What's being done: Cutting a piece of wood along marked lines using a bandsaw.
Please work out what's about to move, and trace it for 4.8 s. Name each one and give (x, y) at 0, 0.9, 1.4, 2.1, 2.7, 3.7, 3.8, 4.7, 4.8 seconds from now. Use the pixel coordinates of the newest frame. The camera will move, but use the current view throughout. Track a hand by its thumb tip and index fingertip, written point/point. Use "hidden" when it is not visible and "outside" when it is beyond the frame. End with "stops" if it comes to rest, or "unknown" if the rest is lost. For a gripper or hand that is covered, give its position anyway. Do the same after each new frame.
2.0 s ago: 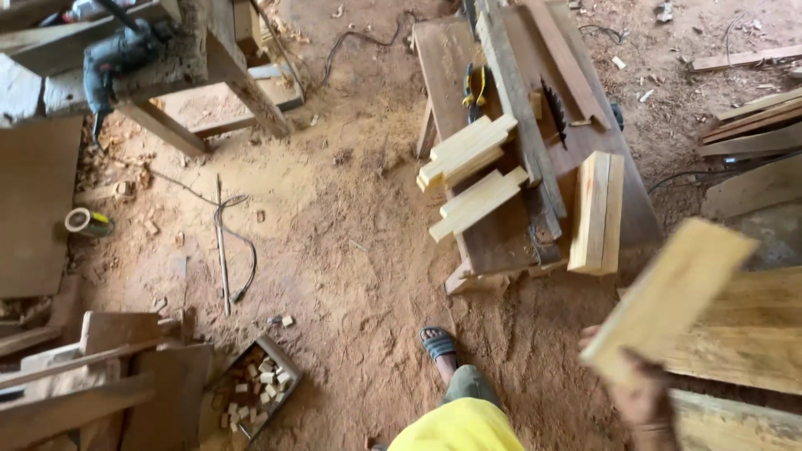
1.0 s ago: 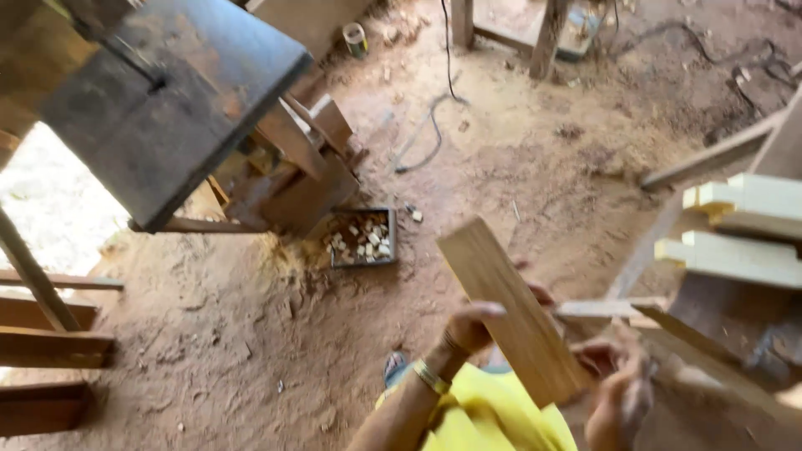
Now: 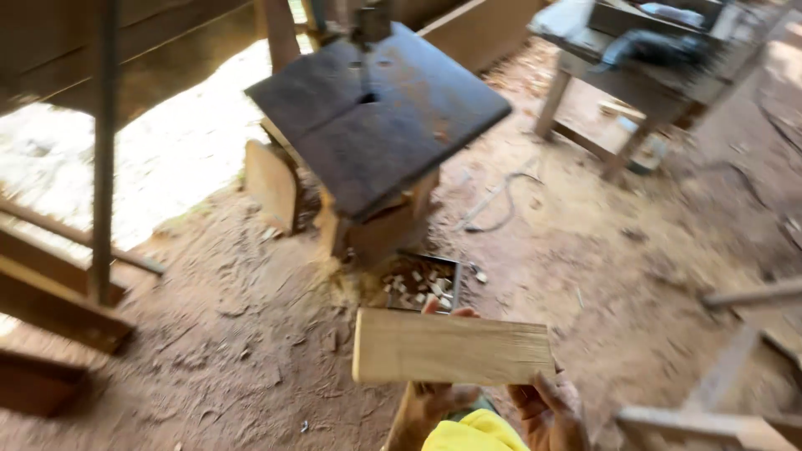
pencil-marked wooden board: (454, 350) (461, 191) (412, 145) (408, 135) (411, 125) (414, 121) stops
left hand: (472, 386)/(447, 330) (332, 203)/(329, 187) (291, 137)/(297, 124) (359, 111)/(366, 102) (361, 107)/(369, 101) (362, 104)/(375, 98) stops
right hand: (540, 377)/(538, 359) (434, 203)/(457, 152) (363, 154)/(412, 124) (386, 146)/(419, 112) (389, 140)/(422, 104) (390, 134)/(426, 102) stops

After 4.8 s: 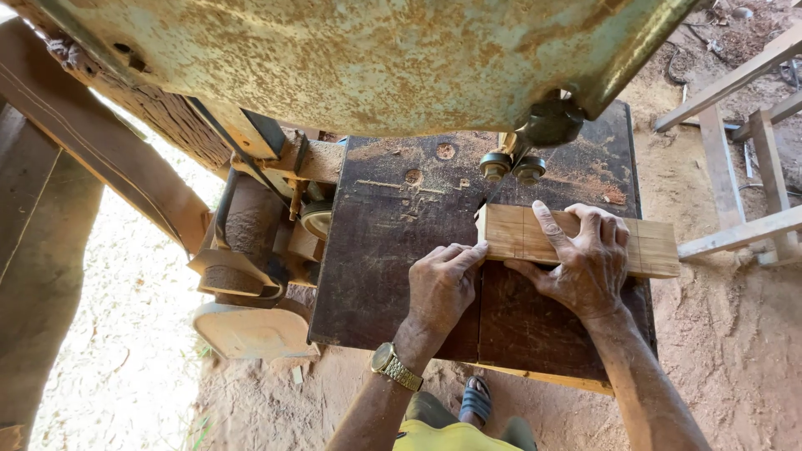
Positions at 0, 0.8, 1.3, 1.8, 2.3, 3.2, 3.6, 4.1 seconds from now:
left hand: (468, 262)/(490, 251) (482, 252)/(474, 263) (482, 249)/(475, 260) (483, 249)/(475, 258) (482, 245)/(476, 255) (483, 242)/(477, 252) (482, 239)/(475, 249) (499, 301)/(489, 281)
right hand: (508, 261)/(535, 205) (507, 257)/(535, 203) (507, 253)/(535, 200) (506, 252)/(536, 199) (507, 248)/(536, 196) (508, 246)/(538, 195) (507, 241)/(537, 190) (504, 242)/(541, 188)

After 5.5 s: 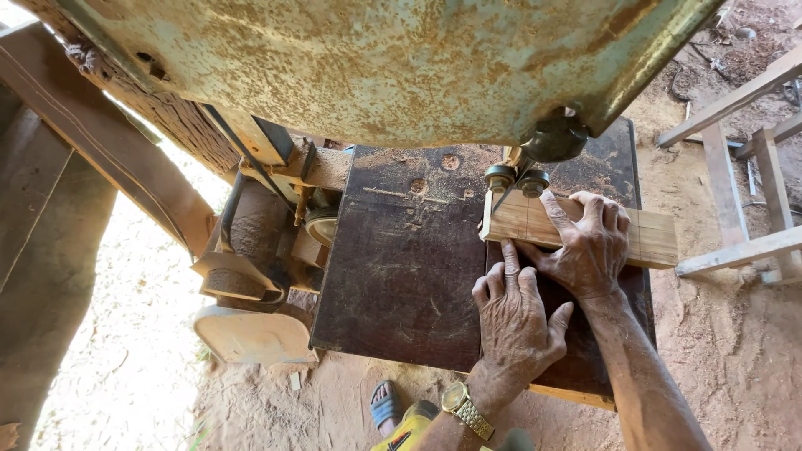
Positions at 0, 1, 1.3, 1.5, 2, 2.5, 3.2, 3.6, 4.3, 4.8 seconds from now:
pencil-marked wooden board: (580, 227) (579, 221) (578, 219) (579, 217) (579, 217) (587, 228) (486, 353) (490, 351) (498, 333) (496, 327)
left hand: (568, 308)/(535, 276) (568, 296)/(536, 270) (569, 293)/(536, 270) (570, 292)/(535, 267) (574, 288)/(534, 262) (575, 315)/(548, 308) (466, 320)/(454, 303) (486, 338)/(462, 282) (486, 315)/(471, 271) (485, 309)/(470, 266)
right hand: (516, 238)/(549, 193) (516, 231)/(550, 189) (516, 229)/(549, 186) (516, 227)/(549, 187) (516, 225)/(551, 186) (526, 232)/(559, 182) (448, 414)/(521, 343) (442, 424)/(494, 370) (451, 416)/(497, 350) (452, 410)/(493, 344)

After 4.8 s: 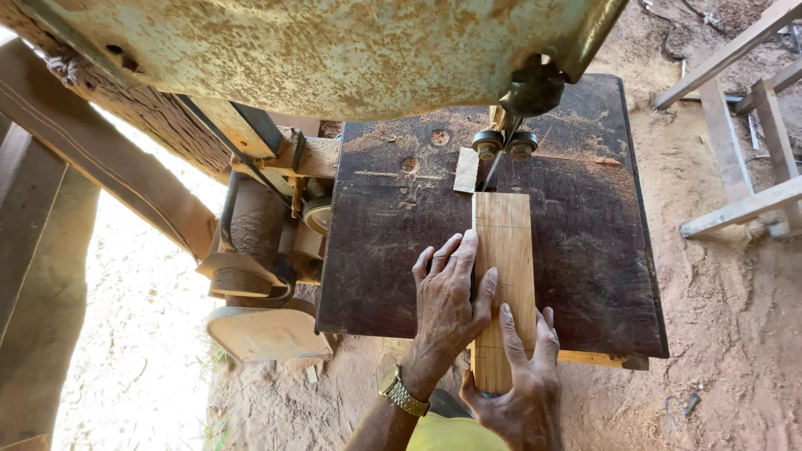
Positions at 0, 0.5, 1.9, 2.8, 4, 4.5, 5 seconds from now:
pencil-marked wooden board: (504, 292) (505, 288) (505, 281) stops
left hand: (491, 274)/(473, 234) (491, 271)/(474, 229) (493, 264)/(474, 223) (492, 260)/(474, 220) (487, 254)/(473, 217) (484, 263)/(475, 229) (486, 259)/(475, 225)
right hand: (469, 378)/(503, 309) (468, 376)/(504, 306) (469, 369)/(504, 299) (469, 364)/(502, 294) (461, 358)/(499, 288) stops

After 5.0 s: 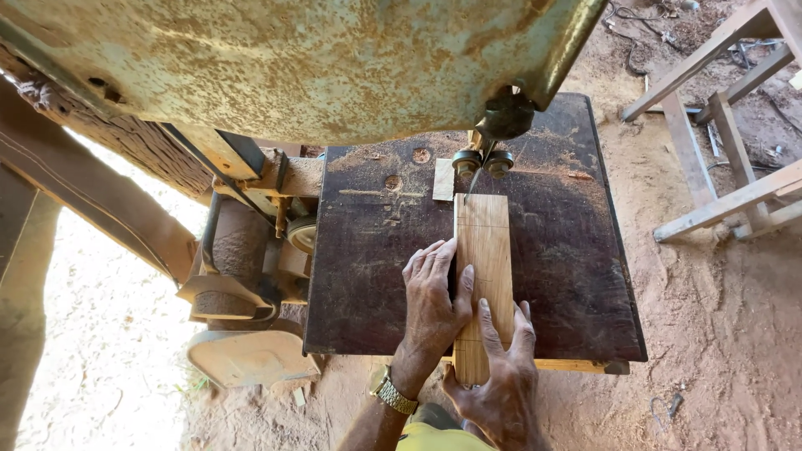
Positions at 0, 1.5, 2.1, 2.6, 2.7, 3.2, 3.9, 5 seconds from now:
pencil-marked wooden board: (484, 288) (479, 281) (481, 276) (480, 274) (480, 274) (479, 271) (452, 314) (455, 302)
left hand: (467, 272)/(456, 240) (465, 265)/(454, 235) (466, 260)/(454, 232) (466, 258)/(454, 230) (465, 258)/(454, 230) (464, 255)/(453, 227) (453, 304)/(424, 261) (456, 291)/(431, 249)
right hand: (447, 374)/(481, 306) (445, 366)/(478, 297) (448, 362)/(480, 293) (448, 361)/(480, 291) (447, 361)/(480, 291) (446, 357)/(480, 287) (415, 402)/(452, 335) (420, 391)/(455, 322)

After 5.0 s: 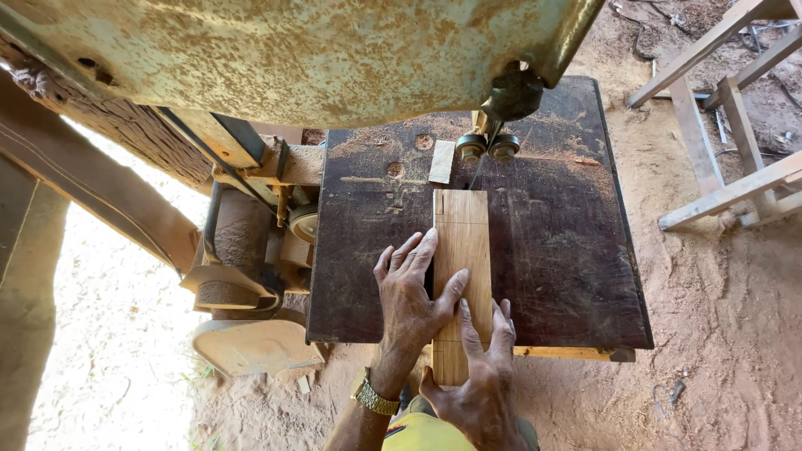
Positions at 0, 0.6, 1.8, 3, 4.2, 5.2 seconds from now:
pencil-marked wooden board: (461, 287) (462, 286) (461, 277) (461, 269) (460, 259) (458, 252)
left hand: (462, 276)/(436, 233) (462, 274)/(436, 232) (460, 266)/(434, 225) (460, 257)/(436, 217) (459, 247)/(435, 208) (458, 239)/(433, 203)
right hand: (426, 376)/(461, 307) (427, 376)/(461, 304) (424, 368)/(459, 297) (423, 357)/(460, 288) (422, 346)/(458, 276) (410, 337)/(457, 267)

